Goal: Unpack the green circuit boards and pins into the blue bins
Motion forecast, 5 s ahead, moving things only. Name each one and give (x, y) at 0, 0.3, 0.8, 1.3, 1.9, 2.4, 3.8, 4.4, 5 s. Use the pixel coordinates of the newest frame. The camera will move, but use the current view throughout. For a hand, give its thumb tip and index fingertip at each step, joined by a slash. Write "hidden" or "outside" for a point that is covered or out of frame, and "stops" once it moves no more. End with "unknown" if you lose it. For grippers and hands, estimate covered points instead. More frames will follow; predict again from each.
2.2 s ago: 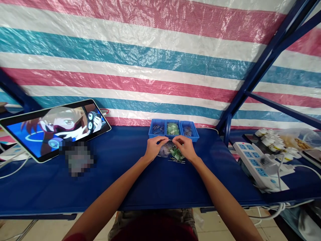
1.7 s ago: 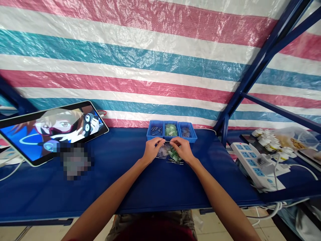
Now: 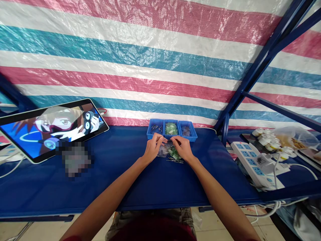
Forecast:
left hand: (163, 138)/(163, 139) (163, 138)/(165, 137) (162, 138)/(167, 136) (165, 140)/(166, 136) (167, 140)/(165, 141) (166, 141)/(169, 140) (166, 140)/(165, 141) (165, 139)/(166, 140) (164, 139)/(158, 147)
right hand: (172, 139)/(170, 141) (173, 139)/(170, 141) (172, 139)/(170, 141) (169, 143)/(168, 144) (171, 140)/(171, 147) (172, 138)/(172, 145) (172, 139)/(171, 143) (167, 144)/(166, 144) (171, 140)/(172, 149)

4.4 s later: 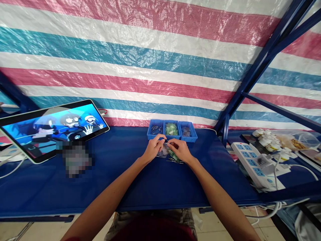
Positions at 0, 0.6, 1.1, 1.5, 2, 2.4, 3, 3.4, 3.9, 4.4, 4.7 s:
thin metal pin: (166, 143) (167, 141) (159, 131) hidden hidden hidden hidden hidden hidden hidden hidden
small clear plastic bag: hidden hidden hidden hidden (158, 148) (167, 142) (169, 142) (168, 143) (168, 141) stops
left hand: (165, 140)/(166, 141) (164, 139)/(159, 148) (161, 132)/(160, 135) (162, 153)/(158, 147) (159, 147)/(156, 148) (166, 141)/(167, 142) (166, 142)/(166, 142) (167, 143)/(164, 143) (166, 141)/(165, 141) (164, 135)/(166, 141) (169, 143)/(169, 140)
right hand: (167, 145)/(166, 145) (171, 141)/(172, 149) (171, 140)/(172, 148) (171, 140)/(172, 147) (171, 141)/(171, 148) (169, 143)/(168, 143) (172, 140)/(170, 143) (171, 140)/(170, 144) (171, 141)/(170, 144) (173, 140)/(170, 141) (173, 140)/(171, 137)

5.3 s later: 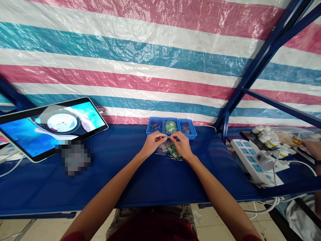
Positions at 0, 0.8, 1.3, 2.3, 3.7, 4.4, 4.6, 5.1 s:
left hand: (167, 138)/(167, 138) (167, 136)/(167, 139) (165, 133)/(166, 137) (164, 136)/(164, 134) (164, 146)/(162, 147) (166, 137)/(166, 138) (166, 137)/(167, 137) (165, 136)/(165, 141)

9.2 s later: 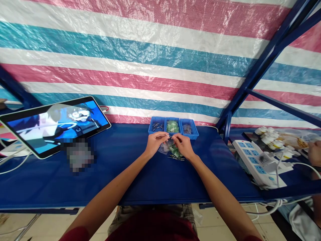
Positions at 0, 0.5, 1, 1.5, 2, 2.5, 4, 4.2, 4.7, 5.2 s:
thin metal pin: (170, 137) (170, 137) (169, 136) (162, 131) hidden hidden hidden hidden hidden hidden
small clear plastic bag: hidden hidden hidden hidden hidden (166, 145) (169, 136) stops
left hand: (169, 137)/(168, 136) (167, 134)/(167, 133) (168, 136)/(166, 134) (164, 131)/(163, 131) (168, 142)/(168, 141) (166, 148)/(165, 148) (168, 138)/(166, 139) (169, 137)/(166, 134) (169, 138)/(169, 135) (168, 137)/(167, 137)
right hand: (173, 137)/(173, 141) (176, 135)/(173, 139) (171, 139)/(170, 138) (171, 139)/(169, 141) (174, 136)/(172, 139) (173, 137)/(172, 140) (173, 138)/(169, 136) (173, 139)/(168, 134) (174, 137)/(170, 136) (173, 137)/(170, 136)

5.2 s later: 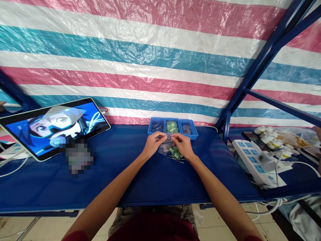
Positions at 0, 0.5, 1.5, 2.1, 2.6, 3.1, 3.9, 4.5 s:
small clear plastic bag: (169, 137) (168, 138) (180, 137) (178, 137) (178, 137) (169, 138) stops
left hand: (167, 138)/(166, 138) (164, 132)/(164, 138) (166, 147)/(164, 148) (163, 148)/(166, 144) (164, 143)/(164, 146) (163, 138)/(165, 138) (166, 137)/(165, 140) (167, 137)/(165, 132)
right hand: (172, 138)/(170, 137) (172, 138)/(171, 140) (180, 133)/(181, 130) (180, 133)/(179, 132) (179, 133)/(178, 132) (172, 138)/(170, 134) (170, 139)/(169, 141) (172, 140)/(168, 135)

